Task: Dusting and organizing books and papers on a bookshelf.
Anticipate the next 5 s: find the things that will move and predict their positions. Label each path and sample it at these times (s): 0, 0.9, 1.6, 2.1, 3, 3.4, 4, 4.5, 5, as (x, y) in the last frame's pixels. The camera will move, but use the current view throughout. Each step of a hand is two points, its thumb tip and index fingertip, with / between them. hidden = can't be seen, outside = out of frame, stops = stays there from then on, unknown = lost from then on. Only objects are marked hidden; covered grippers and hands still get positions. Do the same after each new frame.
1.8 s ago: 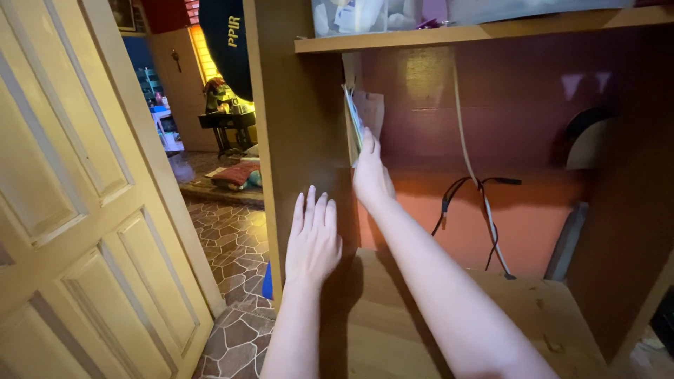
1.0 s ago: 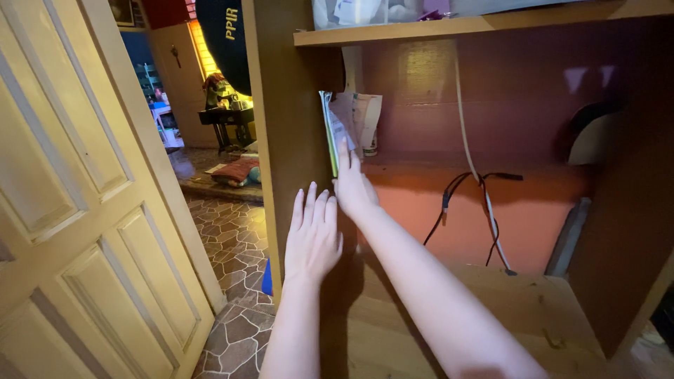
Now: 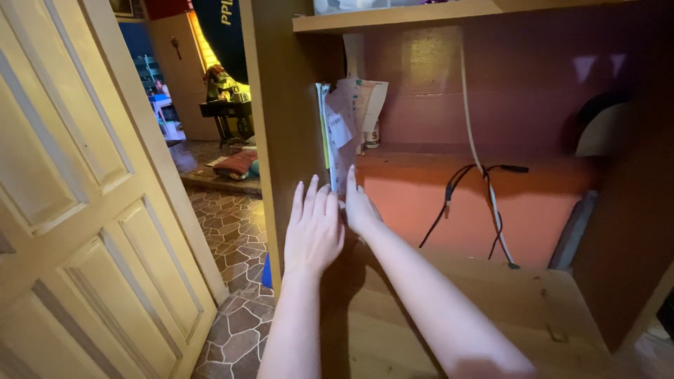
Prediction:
bunch of loose papers and receipts: (340, 128) (349, 141) stops
left hand: (337, 220)/(330, 192) (337, 224)/(331, 192) (393, 313)/(373, 276) (428, 364)/(403, 326) outside/(492, 355) outside outside outside outside
right hand: (339, 200)/(355, 164) (402, 265)/(413, 218) (541, 364)/(549, 315) outside outside outside outside outside outside

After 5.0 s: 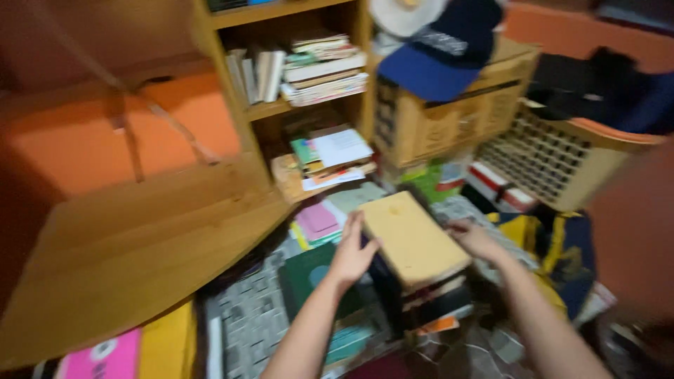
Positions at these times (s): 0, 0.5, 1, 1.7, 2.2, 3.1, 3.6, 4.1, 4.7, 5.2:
feather duster: (445, 231) (461, 260) (483, 299) (483, 299) (483, 299) (483, 299) (483, 299) (483, 299) (483, 299) hidden
long pink receipt book: (102, 357) (102, 357) (102, 357) (102, 357) (102, 357) (102, 357) (102, 357) (102, 357) (102, 357) outside
left hand: (378, 241)/(359, 212) (317, 243)/(300, 222) (295, 253)/(286, 237) (127, 332)/(129, 334) (174, 327)/(179, 323) (299, 278)/(305, 285) (322, 280)/(322, 284) (324, 281)/(325, 285) (281, 265)/(288, 270) (82, 349)/(69, 337)
right hand: (448, 232)/(446, 226) (377, 221)/(375, 209) (310, 255)/(309, 238) (191, 330)/(190, 326) (197, 331)/(192, 327) (282, 310)/(286, 288) (302, 308)/(295, 293) (305, 308)/(305, 285) (282, 275)/(275, 269) (190, 309)/(183, 305)

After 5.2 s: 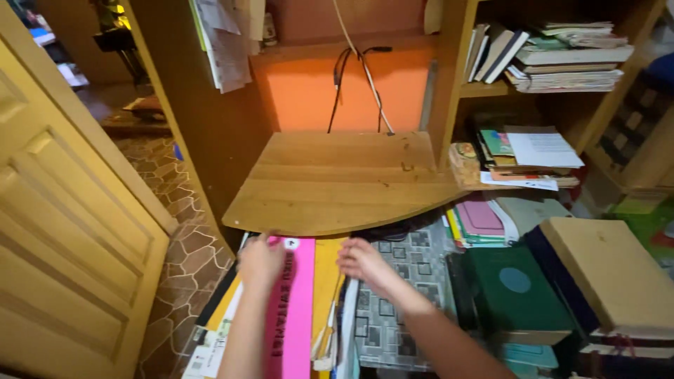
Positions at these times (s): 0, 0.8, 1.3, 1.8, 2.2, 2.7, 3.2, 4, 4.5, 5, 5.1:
long pink receipt book: (289, 311) (340, 317) (409, 312) (386, 322) stops
yellow book with black spine: (326, 290) (326, 290) (326, 290) (297, 286) (292, 291) (292, 294) (336, 305) (392, 316) (415, 293) (418, 292) (418, 280)
left hand: (280, 244)/(273, 233) (331, 266)/(327, 265) (387, 264)/(374, 250) (270, 258)/(252, 243) (262, 259)/(244, 247) (265, 266)/(250, 253) (295, 289)/(267, 281) (341, 296)/(321, 281) (340, 268)/(364, 258) (370, 307)/(374, 273) (366, 295)/(369, 257)
right hand: (350, 249)/(343, 244) (358, 277)/(347, 278) (415, 284)/(418, 276) (369, 274)/(374, 255) (327, 284)/(331, 278) (333, 287)/(333, 277) (366, 293)/(364, 281) (429, 310)/(427, 293) (453, 308)/(440, 291) (460, 284)/(456, 270) (462, 273)/(456, 262)

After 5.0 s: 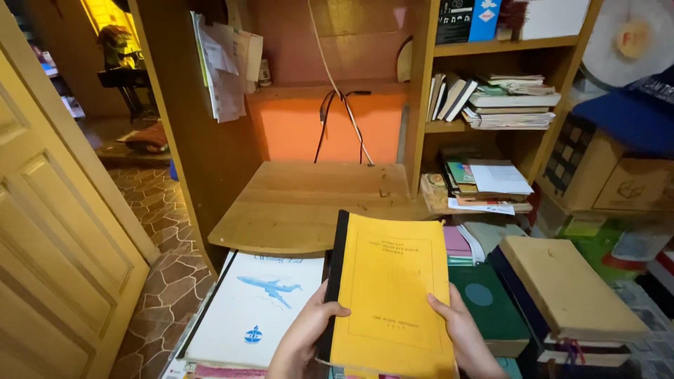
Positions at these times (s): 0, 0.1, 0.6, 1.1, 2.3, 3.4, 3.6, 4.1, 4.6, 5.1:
yellow book with black spine: (390, 295) (390, 285) (376, 244) (376, 233) (366, 235) stops
white writing pad with blue airplane: (261, 307) (261, 307) (261, 307) (261, 307) (287, 316) (286, 268) (316, 257) (339, 246) stops
left hand: (347, 311)/(353, 282) (344, 301)/(348, 268) (336, 255)/(345, 254) (338, 263)/(335, 248) (255, 298)/(238, 284) (245, 263)/(240, 246) (276, 251)/(274, 237) (303, 242)/(296, 228) stops
right hand: (431, 293)/(428, 282) (433, 283)/(428, 275) (419, 269)/(418, 259) (414, 255)/(411, 249) (320, 306)/(325, 304) (341, 291)/(341, 272) (367, 282)/(368, 265) (387, 272)/(387, 258) (385, 273)/(384, 260) (382, 274)/(382, 261)

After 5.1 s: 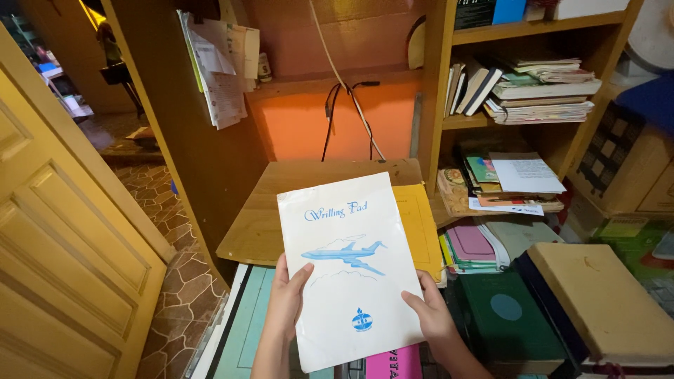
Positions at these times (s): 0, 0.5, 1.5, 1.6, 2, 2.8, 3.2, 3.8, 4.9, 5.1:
feather duster: hidden hidden hidden hidden outside (655, 351) outside (551, 212) (386, 246) (432, 236)
yellow book with black spine: (419, 230) (419, 230) (419, 230) (419, 230) (419, 230) (419, 230) (419, 230) (419, 230) (388, 244) (390, 246)
white writing pad with blue airplane: (350, 270) (345, 276) (272, 337) (271, 338) (261, 299) stops
left hand: (310, 265)/(304, 248) (303, 273)/(296, 256) (233, 336)/(220, 332) (245, 325)/(236, 318) (424, 274)/(428, 263) (598, 289)/(570, 260) (586, 288)/(566, 260) (450, 235)/(433, 216) (355, 271)/(361, 271) (362, 274)/(364, 273)
right hand: (403, 292)/(402, 275) (398, 300)/(397, 282) (327, 345)/(321, 336) (348, 338)/(342, 324) (566, 273)/(548, 255) (651, 377)/(651, 364) outside (586, 255)/(602, 242) (442, 279)/(433, 265) (464, 277)/(458, 262)

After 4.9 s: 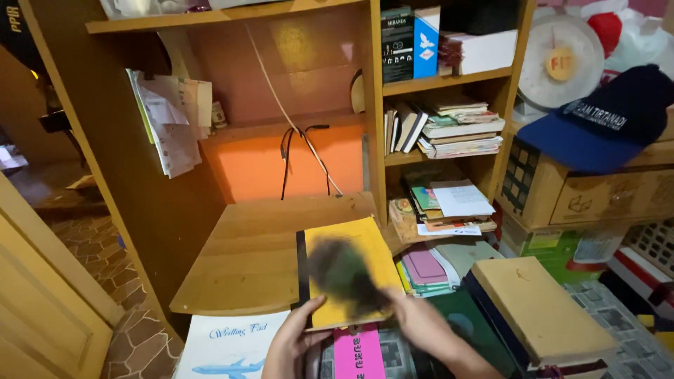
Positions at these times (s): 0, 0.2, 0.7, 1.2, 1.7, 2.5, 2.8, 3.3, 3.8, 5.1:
feather duster: (345, 274) (386, 261) (369, 245) (318, 269) (436, 213) (355, 240) (279, 277) (389, 235) (373, 282) (435, 336)
yellow book with black spine: (348, 272) (350, 273) (339, 268) (332, 255) (309, 231) (296, 268) (315, 263) (308, 272) (288, 267) (328, 255)
left hand: (318, 301)/(325, 301) (326, 303)/(328, 303) (326, 314)/(322, 297) (310, 313)/(310, 301) (263, 276)/(281, 244) (283, 316)/(290, 288) (283, 317)/(288, 298) (280, 325)/(294, 289) (223, 342)/(245, 304) (274, 321)/(288, 291)
right hand: (398, 300)/(389, 288) (417, 296)/(411, 283) (408, 297)/(402, 277) (386, 284)/(370, 263) (444, 254)/(448, 248) (386, 271)/(377, 258) (320, 291)/(309, 283) (416, 264)/(411, 250) (393, 296)/(379, 282) (349, 296)/(347, 284)

